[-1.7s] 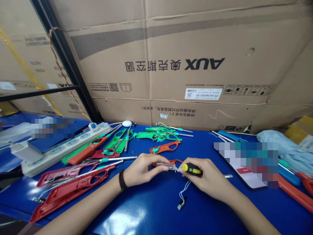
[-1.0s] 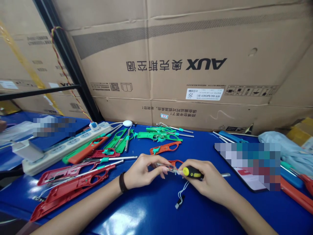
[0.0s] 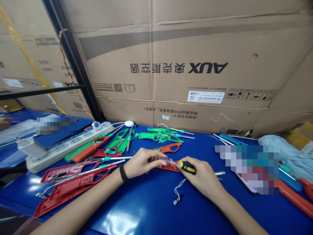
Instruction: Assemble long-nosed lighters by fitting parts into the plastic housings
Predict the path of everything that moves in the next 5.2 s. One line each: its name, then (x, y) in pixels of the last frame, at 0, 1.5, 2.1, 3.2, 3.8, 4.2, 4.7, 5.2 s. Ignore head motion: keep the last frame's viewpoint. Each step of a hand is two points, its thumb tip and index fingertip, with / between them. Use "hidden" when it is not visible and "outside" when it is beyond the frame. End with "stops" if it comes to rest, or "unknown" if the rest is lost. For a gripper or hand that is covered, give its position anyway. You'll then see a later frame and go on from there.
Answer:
black and yellow screwdriver: (188, 167) (196, 167) (196, 170) (193, 172) (188, 171) (188, 171) (187, 173) (187, 177)
red lighter housing half: (169, 166) (178, 176) (176, 178) (170, 172) (170, 171) (169, 172) (169, 173) (167, 174)
clear gas tank with wired igniter and metal tube: (170, 163) (172, 169) (174, 177) (174, 170) (169, 171) (171, 172) (170, 174) (167, 175)
left hand: (166, 163)/(167, 158) (167, 173)/(165, 173) (163, 156)/(162, 158) (175, 182)/(172, 170) (168, 174)/(162, 174) (169, 171)/(160, 174) (169, 171)/(165, 171) (169, 187)/(168, 173)
right hand: (180, 167)/(178, 166) (184, 165)/(181, 165) (184, 168)/(181, 168) (183, 171)/(180, 169) (185, 172)/(180, 171) (185, 172)/(180, 172) (186, 175)/(182, 175) (186, 178)/(180, 177)

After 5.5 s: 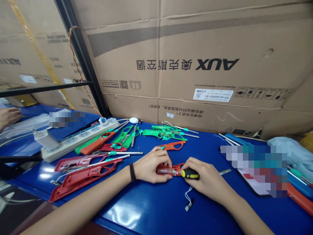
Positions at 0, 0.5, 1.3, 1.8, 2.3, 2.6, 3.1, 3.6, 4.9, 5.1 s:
black and yellow screwdriver: (190, 174) (192, 171) (192, 178) (193, 176) (195, 173) (194, 174) (195, 169) (196, 171) (193, 171) (193, 171)
clear gas tank with wired igniter and metal tube: (170, 172) (174, 172) (170, 168) (170, 168) (172, 169) (172, 169) (177, 173) stops
left hand: (171, 179)/(171, 170) (172, 170)/(173, 170) (168, 170)/(171, 166) (169, 172)/(171, 166) (172, 173)/(176, 168) (172, 173)/(176, 170) (173, 176)/(178, 174) (172, 174)/(178, 171) (175, 164)/(173, 166) (174, 166)/(177, 163)
right hand: (188, 176)/(183, 174) (190, 172)/(184, 170) (186, 182)/(182, 177) (188, 179)/(184, 172) (190, 175)/(188, 175) (190, 176)/(186, 176) (191, 171)/(187, 170) (192, 173)/(190, 173) (187, 174)/(185, 173) (190, 174)/(185, 172)

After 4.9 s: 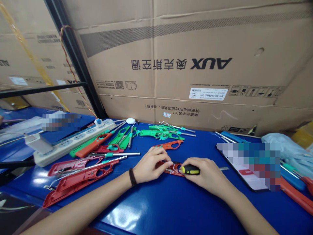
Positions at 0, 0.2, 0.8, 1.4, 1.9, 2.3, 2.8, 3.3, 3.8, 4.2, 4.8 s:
black and yellow screwdriver: (190, 170) (190, 170) (187, 168) (186, 170) (187, 171) (185, 181) (187, 178) (188, 178) (184, 184) (196, 174) (197, 178)
red lighter housing half: (172, 170) (172, 170) (171, 171) (171, 171) (174, 173) (176, 174) (174, 174) (174, 174) (171, 174) (176, 176) (178, 175)
clear gas tank with wired igniter and metal tube: (174, 169) (174, 170) (173, 172) (172, 172) (174, 174) (174, 174) (174, 174) (174, 175) (172, 175) (176, 178) (177, 178)
left hand: (172, 163)/(171, 165) (171, 165)/(174, 163) (175, 181)/(175, 165) (176, 182)/(175, 166) (177, 181)/(176, 169) (177, 177)/(171, 174) (172, 180)/(177, 173) (170, 176)/(175, 177) (172, 184)/(173, 178) (175, 185)/(176, 178) (174, 180)/(177, 179)
right hand: (185, 173)/(182, 172) (187, 173)/(182, 171) (183, 171)/(179, 169) (182, 172)/(179, 172) (182, 174)/(181, 173) (186, 180)/(182, 180) (186, 178)/(182, 179) (183, 178)/(179, 178) (186, 184)/(178, 180) (196, 174)/(181, 163) (194, 179)/(193, 181)

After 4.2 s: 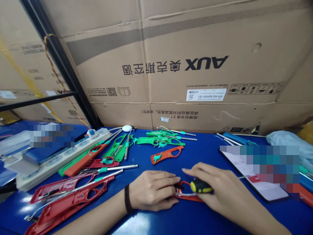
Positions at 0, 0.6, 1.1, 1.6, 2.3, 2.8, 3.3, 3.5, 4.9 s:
black and yellow screwdriver: (202, 187) (202, 191) (202, 190) (212, 186) (207, 180) (203, 180) (202, 178) (202, 179) (194, 186)
red lighter housing half: (179, 191) (181, 190) (181, 190) (181, 192) (175, 183) (172, 181) (173, 181) (172, 181) (173, 185)
clear gas tank with wired igniter and metal tube: (179, 193) (181, 193) (180, 192) (181, 193) (175, 185) (173, 184) (173, 183) (172, 184) (174, 188)
left hand: (179, 203)/(179, 193) (176, 197)/(180, 195) (175, 196)/(181, 193) (175, 195)/(181, 194) (170, 189)/(174, 188) (168, 188)/(172, 187) (168, 188)/(171, 188) (167, 187)/(171, 188) (172, 187)/(174, 188)
right hand: (202, 187)/(183, 175) (200, 193)/(198, 196) (203, 194)/(202, 194) (208, 192)/(198, 184) (203, 188)/(198, 185) (196, 185)/(196, 185) (193, 184)/(198, 186) (193, 184)/(200, 188) (190, 188)/(185, 187)

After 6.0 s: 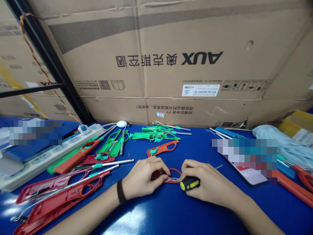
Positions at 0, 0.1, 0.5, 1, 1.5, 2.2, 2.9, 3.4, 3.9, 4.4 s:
black and yellow screwdriver: (190, 184) (190, 184) (188, 179) (188, 178) (188, 180) (190, 179) stops
left hand: (166, 176)/(170, 177) (166, 176)/(170, 178) (166, 189)/(171, 181) (166, 184)/(169, 182) (166, 183)/(169, 184) (167, 184)/(169, 183) (167, 185)/(170, 184) stops
right hand: (191, 186)/(181, 185) (189, 186)/(181, 185) (186, 182)/(180, 182) (186, 182)/(181, 182) (186, 184)/(182, 182) (191, 184)/(183, 181) (191, 187)/(182, 183) (190, 186)/(183, 182) (191, 186)/(185, 183) (188, 184)/(184, 183)

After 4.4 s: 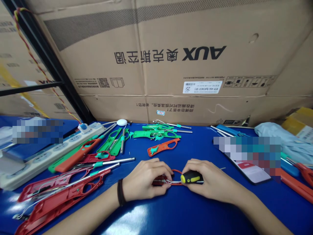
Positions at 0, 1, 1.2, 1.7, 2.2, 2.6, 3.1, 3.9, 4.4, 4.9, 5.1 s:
black and yellow screwdriver: (192, 178) (192, 178) (194, 180) (196, 181) (194, 182) (191, 180) (191, 185) (192, 182) (196, 176) (193, 175) (191, 177)
red lighter housing half: (170, 179) (172, 178) (172, 178) (172, 178) (172, 178) (171, 179) (173, 180) (174, 181) stops
clear gas tank with wired igniter and metal tube: (168, 181) (171, 182) (172, 181) (172, 182) (171, 181) (169, 181) (173, 184) (175, 186) (178, 186) (178, 186) (183, 188)
left hand: (169, 185)/(172, 183) (169, 185)/(174, 184) (169, 184)/(175, 183) (169, 184)/(175, 183) (169, 185)/(174, 184) (169, 187)/(173, 185) (170, 187)/(171, 189) (170, 188)/(173, 189) (170, 189)/(175, 190) (171, 190)/(177, 190) (171, 191)/(184, 189)
right hand: (189, 183)/(185, 181) (192, 182)/(185, 180) (196, 185)/(186, 182) (197, 187)/(186, 186) (195, 186)/(180, 182) (191, 185)/(183, 185) (192, 187)/(183, 188) (191, 185)/(186, 187) (188, 184)/(192, 182) (188, 188)/(189, 181) (188, 187)/(188, 181)

